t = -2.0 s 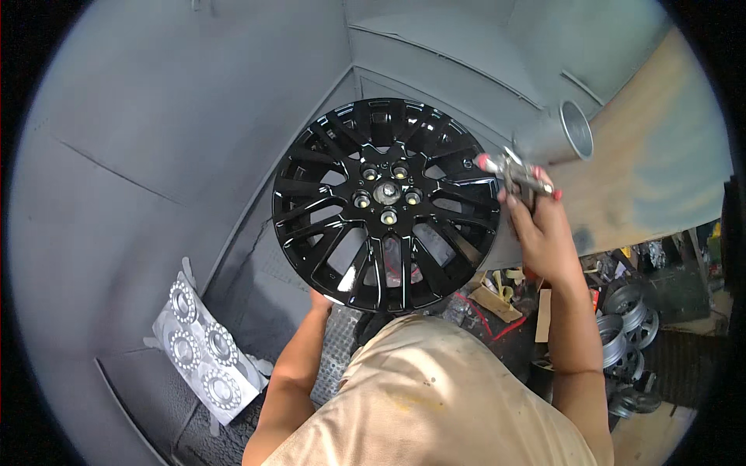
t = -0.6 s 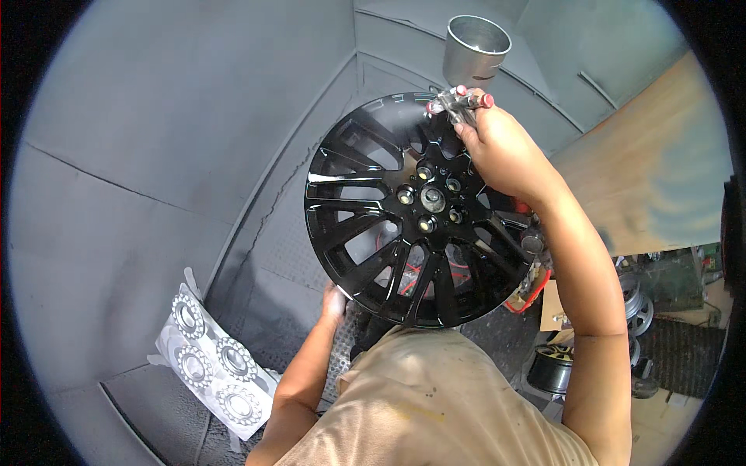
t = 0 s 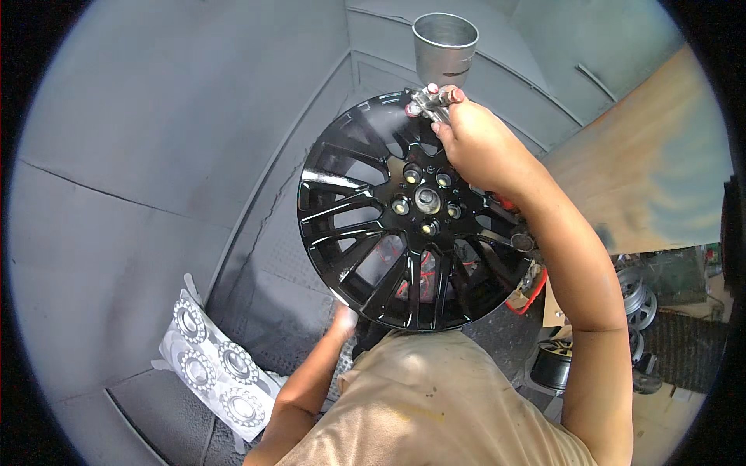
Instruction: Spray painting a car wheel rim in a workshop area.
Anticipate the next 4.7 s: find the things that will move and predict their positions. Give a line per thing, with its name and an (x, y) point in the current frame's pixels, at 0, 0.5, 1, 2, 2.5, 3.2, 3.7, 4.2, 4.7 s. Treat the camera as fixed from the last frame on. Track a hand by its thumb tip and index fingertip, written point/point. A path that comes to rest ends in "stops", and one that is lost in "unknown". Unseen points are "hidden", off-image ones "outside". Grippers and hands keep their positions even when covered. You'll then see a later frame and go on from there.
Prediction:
metal spray gun with paint cup: (437, 100) (435, 94) (439, 94) (435, 93) (431, 89) (420, 97) (414, 96) (414, 95) (429, 92)
left hand: (356, 292)/(363, 289) (369, 298)/(374, 295) (376, 291)/(379, 288) (351, 285)/(353, 281) (383, 306)/(386, 303) (333, 274)/(339, 270) (358, 288)/(361, 284) (384, 299)/(387, 300) (356, 294)/(361, 295)
right hand: (441, 123)/(447, 111) (435, 115)/(450, 111) (439, 118)/(452, 115) (442, 117)/(449, 105) (437, 113)/(446, 102) (425, 123)/(439, 121) (418, 120)/(430, 115) (423, 119)/(431, 111) (434, 113)/(444, 109)

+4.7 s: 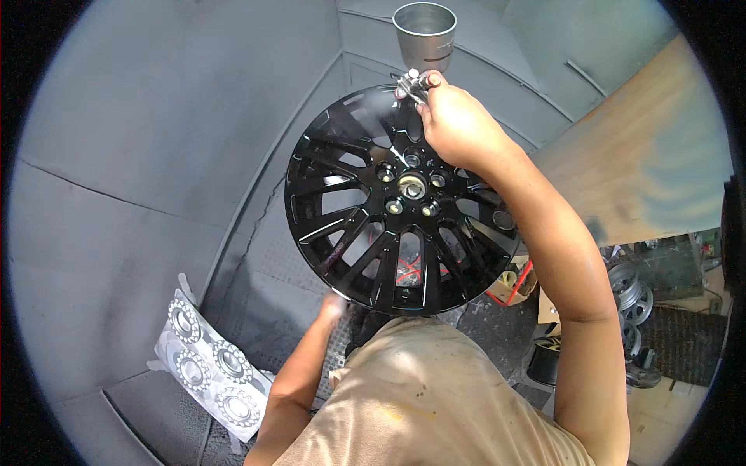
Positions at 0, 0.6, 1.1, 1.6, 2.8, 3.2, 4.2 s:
metal spray gun with paint cup: (417, 84) (416, 82) (410, 84) (398, 87) (404, 84) (402, 83) (423, 85)
left hand: (350, 291)/(355, 293) (341, 279)/(347, 279) (369, 295)/(371, 296) (373, 302)/(373, 297) (349, 293)/(352, 289) (370, 301)/(369, 296) (314, 226)/(320, 222)
right hand: (422, 104)/(433, 101) (417, 100)/(430, 97) (417, 104)/(427, 101) (405, 108)/(416, 102) (409, 103)/(422, 99) (406, 103)/(417, 100) (430, 108)/(437, 98)

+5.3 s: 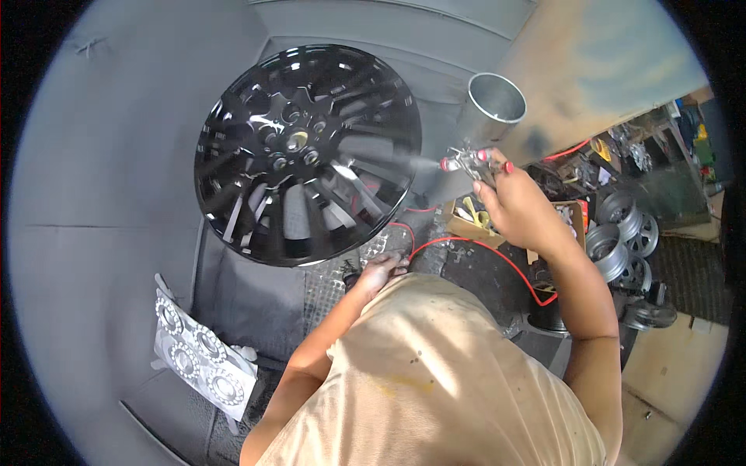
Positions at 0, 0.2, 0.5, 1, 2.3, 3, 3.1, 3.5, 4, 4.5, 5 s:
metal spray gun with paint cup: (477, 161) (468, 179) (455, 202) (463, 208) (467, 178) (492, 170) (486, 170) (429, 228) (449, 220) (471, 173) (439, 194)
left hand: (395, 255)/(401, 253) (357, 246)/(361, 247) (350, 251)/(351, 250) (352, 255)/(360, 254) (272, 240)/(282, 233) (304, 253)/(312, 249) (308, 256)/(318, 253) (344, 259)/(349, 259) (307, 256)/(316, 254) (300, 250)/(304, 247) (335, 260)/(343, 258)
right hand: (481, 183)/(484, 172) (473, 204)/(471, 182) (457, 226)/(450, 225) (459, 234)/(451, 229) (464, 205)/(464, 191) (483, 196)/(482, 184) (482, 194)/(480, 181) (432, 256)/(424, 232) (448, 246)/(444, 225) (467, 196)/(467, 184) (438, 219)/(438, 202)

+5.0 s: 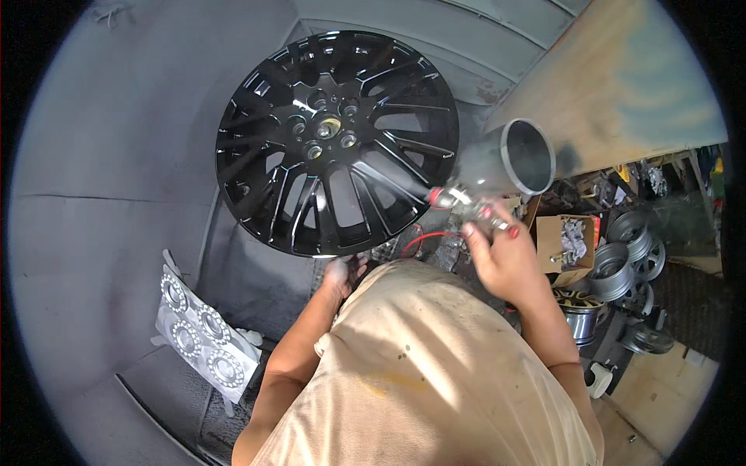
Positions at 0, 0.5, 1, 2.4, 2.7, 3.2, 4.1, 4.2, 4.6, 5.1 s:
glossy black wheel rim: (336, 141) (334, 141) (331, 141) (326, 146) (330, 147) (330, 146) (332, 149) (336, 147) (335, 145) (357, 151)
metal spray gun with paint cup: (473, 204) (458, 242) (489, 191) (492, 223) (479, 211) (458, 235) (472, 208) (500, 178) (546, 189) (536, 209)
left hand: (350, 252)/(359, 251) (301, 235)/(311, 231) (325, 243)/(333, 238) (317, 244)/(323, 239) (345, 249)/(354, 248) (340, 255)/(347, 254) (338, 251)/(351, 247) (347, 254)/(359, 257) (305, 230)/(310, 222) (455, 253)/(457, 250)
right hand: (470, 229)/(470, 212) (458, 267)/(453, 246) (481, 216)/(484, 200) (489, 247)/(488, 233) (474, 237)/(475, 219) (456, 259)/(451, 236) (470, 233)/(469, 208) (495, 199)/(498, 177) (537, 206)/(541, 190) (529, 228)/(530, 208)

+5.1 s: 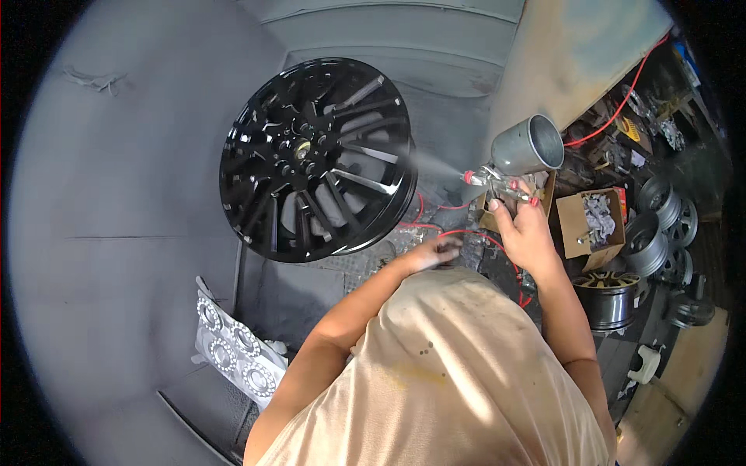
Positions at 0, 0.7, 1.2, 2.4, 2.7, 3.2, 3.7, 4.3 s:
glossy black wheel rim: (317, 160) (317, 160) (295, 170) (267, 165) (294, 164) (308, 162) (285, 169) (293, 170)
metal spray gun with paint cup: (502, 182) (476, 209) (382, 242) (410, 77) (406, 178) (294, 104) (318, 105) (328, 112)
left hand: (454, 245)/(459, 243) (429, 273)/(420, 268) (371, 250)/(374, 244) (356, 238)/(364, 240) (343, 258)/(350, 257) (266, 219)/(270, 215) (294, 242)/(306, 230) (308, 252)/(318, 243)
right hand: (497, 203)/(498, 182) (474, 228)/(468, 214) (390, 258)/(383, 238) (420, 109)/(412, 88) (405, 212)/(400, 195) (302, 129)/(299, 115) (326, 126)/(322, 113) (336, 138)/(335, 120)

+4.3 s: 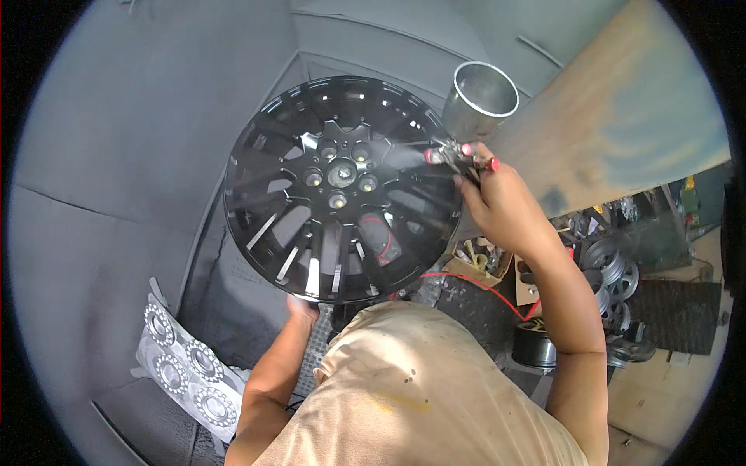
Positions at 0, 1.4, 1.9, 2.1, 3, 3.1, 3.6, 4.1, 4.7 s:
metal spray gun with paint cup: (462, 154) (501, 208) (525, 172) (533, 191) (530, 237) (532, 235) (524, 254) (518, 263) (499, 272)
left hand: (298, 274)/(307, 266) (278, 253)/(289, 242) (278, 239)/(283, 224) (276, 249)/(279, 232) (419, 325)/(420, 320) (407, 326)/(404, 317) (378, 314)/(373, 304) (383, 315)/(378, 306) (360, 299)/(359, 290)
right hand: (462, 182)/(464, 164) (498, 234)/(500, 225) (519, 192)/(522, 177) (525, 207)/(523, 199) (527, 253)/(524, 237) (528, 251)/(526, 236) (520, 268)/(518, 254) (516, 277)/(514, 261) (499, 289)/(495, 275)

